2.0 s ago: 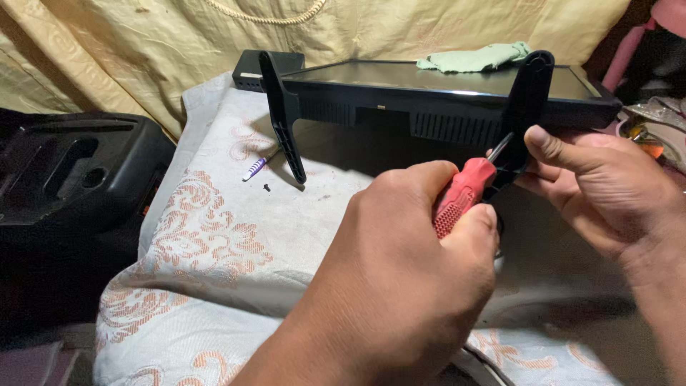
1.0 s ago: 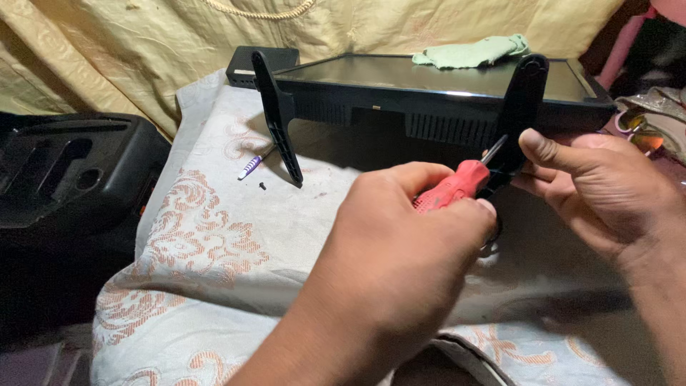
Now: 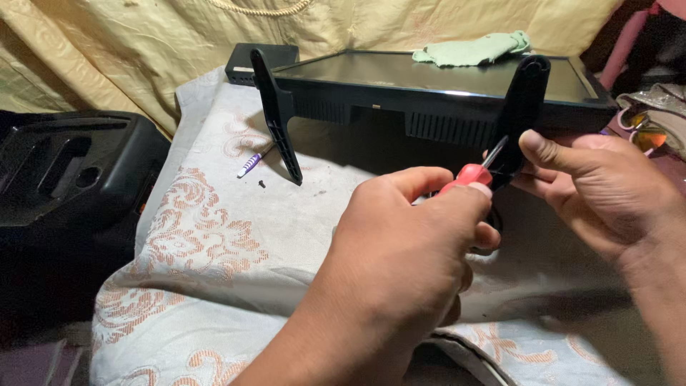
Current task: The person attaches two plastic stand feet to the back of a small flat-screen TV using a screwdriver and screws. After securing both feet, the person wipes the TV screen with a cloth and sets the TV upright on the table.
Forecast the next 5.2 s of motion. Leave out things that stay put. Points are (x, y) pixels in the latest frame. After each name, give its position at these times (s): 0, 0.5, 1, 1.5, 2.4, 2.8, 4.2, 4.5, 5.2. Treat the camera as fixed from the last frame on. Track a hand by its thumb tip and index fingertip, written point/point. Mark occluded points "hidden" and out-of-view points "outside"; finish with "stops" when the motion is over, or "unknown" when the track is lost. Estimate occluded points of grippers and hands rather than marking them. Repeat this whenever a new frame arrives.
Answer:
red-handled screwdriver: (472, 178) (474, 186) (488, 187) (498, 183) (397, 200) (313, 214) (313, 213) (305, 224) (305, 224)
left hand: (480, 192)/(489, 219) (488, 209)/(492, 234) (495, 226)/(475, 221) (495, 254)/(465, 206) (396, 227)/(402, 225) (318, 228)/(309, 223) (303, 217)/(290, 218) (256, 189)/(261, 179) (265, 186)/(265, 191)
right hand: (532, 132)/(518, 153) (531, 136)/(512, 156) (532, 139)/(517, 162) (533, 138)/(512, 161) (538, 143)/(522, 158) (535, 157)/(517, 165) (511, 210)/(517, 241) (490, 217)/(481, 227) (433, 215)/(420, 223)

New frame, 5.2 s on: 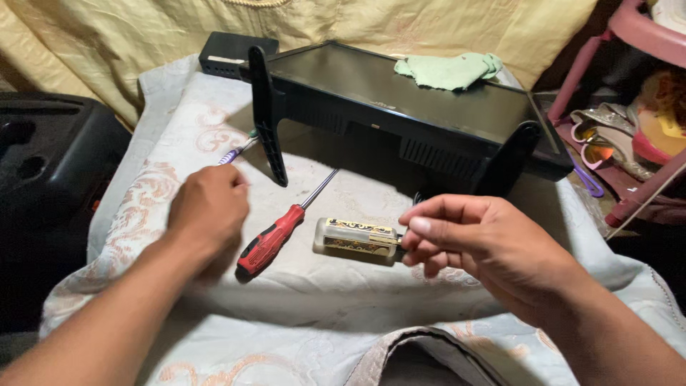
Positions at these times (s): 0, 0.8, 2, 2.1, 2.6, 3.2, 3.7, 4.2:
red-handled screwdriver: (287, 222) (287, 222) (320, 235) (347, 246) (383, 267) (391, 268) (414, 273) (440, 263)
small black screw: hidden hidden (455, 195) (459, 194) (458, 196) (465, 195) (471, 197) (488, 189)
left hand: (244, 183)/(243, 189) (403, 202)/(403, 201) (314, 262)/(315, 258) (339, 279)/(341, 265) (375, 305)/(382, 285) (386, 307)/(390, 284) (416, 306)/(404, 310) (445, 288)/(440, 287)
right hand: (420, 220)/(406, 226) (420, 199)/(402, 204) (468, 188)/(449, 188) (471, 188)/(456, 187) (470, 188)/(454, 187) (475, 189)/(459, 188) (477, 193)/(463, 194) (489, 198)/(469, 198)

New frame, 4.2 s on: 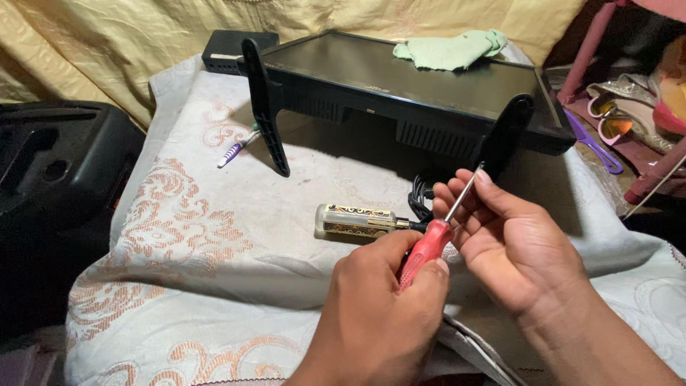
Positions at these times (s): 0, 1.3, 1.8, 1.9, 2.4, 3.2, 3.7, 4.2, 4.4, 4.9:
red-handled screwdriver: (433, 240) (443, 235) (446, 236) (446, 236) (449, 229) (456, 235) (449, 241) (455, 228) (453, 240) (452, 230)
left hand: (435, 262)/(433, 263) (443, 257)/(437, 278) (445, 256)/(441, 275) (446, 255)/(442, 276) (454, 252)/(444, 252) (443, 259)/(453, 260) (467, 272)/(439, 257) (445, 250)/(460, 270) (469, 276)/(470, 260) (441, 238)/(464, 276)
right hand: (485, 176)/(466, 178) (481, 186)/(464, 191) (483, 186)/(470, 191) (481, 186)/(468, 192) (470, 184)/(446, 211) (482, 200)/(440, 209) (468, 205)/(443, 222) (481, 196)/(439, 201) (471, 198)/(434, 221) (477, 200)/(441, 206)

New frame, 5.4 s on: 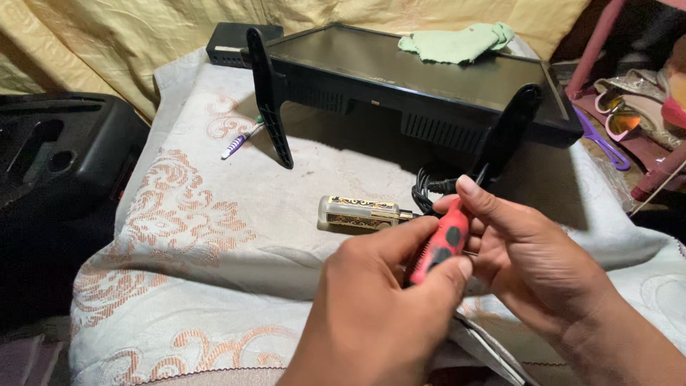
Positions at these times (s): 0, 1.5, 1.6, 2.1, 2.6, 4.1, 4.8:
red-handled screwdriver: (450, 229) (438, 207) (431, 217) (441, 227) (441, 213) (449, 200) (452, 217)
left hand: (462, 263)/(461, 228) (414, 212)/(446, 242) (392, 206)/(442, 219) (451, 257)/(439, 210) (404, 202)/(443, 215) (455, 281)/(460, 198) (425, 223)/(456, 245)
right hand: (471, 183)/(439, 211) (470, 192)/(435, 192) (473, 193)/(435, 191) (460, 178)/(436, 208) (478, 183)/(437, 183) (472, 178)/(442, 199) (486, 185)/(447, 188)

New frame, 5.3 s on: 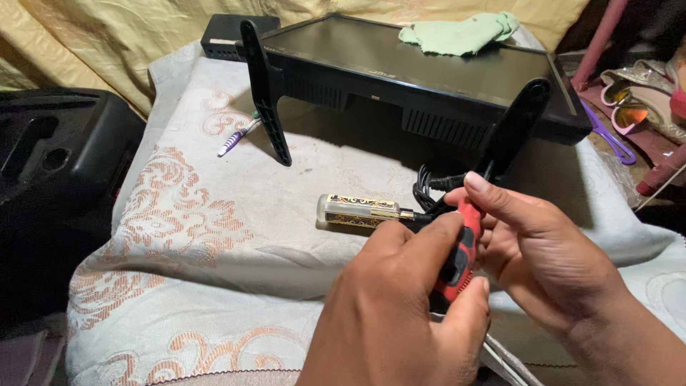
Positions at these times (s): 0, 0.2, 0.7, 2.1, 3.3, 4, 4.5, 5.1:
red-handled screwdriver: (465, 227) (458, 228) (461, 224) (451, 237) (307, 186) (311, 185) (318, 193) (318, 193)
light green cloth: (458, 33) (458, 33) (458, 33) (458, 33) (458, 33) (449, 37) outside (375, 119)
left hand: (478, 292)/(459, 225) (485, 278)/(456, 233) (473, 262)/(471, 232) (465, 281)/(431, 225) (303, 202)/(297, 191) (304, 194)/(299, 184) (320, 79)/(326, 107) (325, 57)/(335, 78)
right hand: (484, 181)/(450, 204) (482, 185)/(453, 201) (488, 181)/(449, 198) (465, 196)/(444, 210) (508, 6)/(510, 28) (488, 37)/(485, 40) outside (420, 32)/(396, 39)

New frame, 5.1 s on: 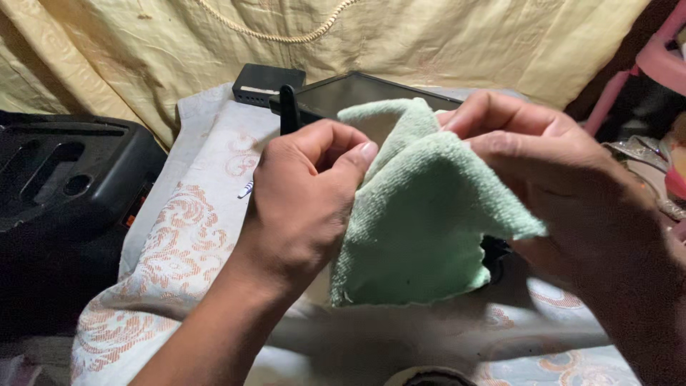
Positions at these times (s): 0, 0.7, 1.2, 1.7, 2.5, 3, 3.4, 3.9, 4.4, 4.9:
small black flat-screen TV: (370, 94) (370, 94) (370, 94) (370, 94) (370, 94) (441, 122) (444, 127) (455, 93) (498, 29) (509, 10)
light green cloth: (418, 209) (346, 235) (265, 239) (276, 259) (259, 276) stops
left hand: (373, 141)/(377, 156) (240, 163)/(261, 192) (183, 176)/(233, 196) (225, 209)/(242, 210) (275, 100)/(264, 115) (303, 84)/(289, 82) (318, 110)/(288, 120) (314, 97)/(301, 109) (320, 83)/(305, 88) (334, 90)/(321, 65)
right hand: (470, 138)/(443, 136) (391, 185)/(379, 186) (312, 170)/(293, 186) (333, 202)/(319, 206) (615, 129)/(598, 138) (565, 170)/(549, 188) (550, 171)/(533, 191) (576, 137)/(567, 164) (629, 91)/(610, 97) (651, 104)/(642, 95)

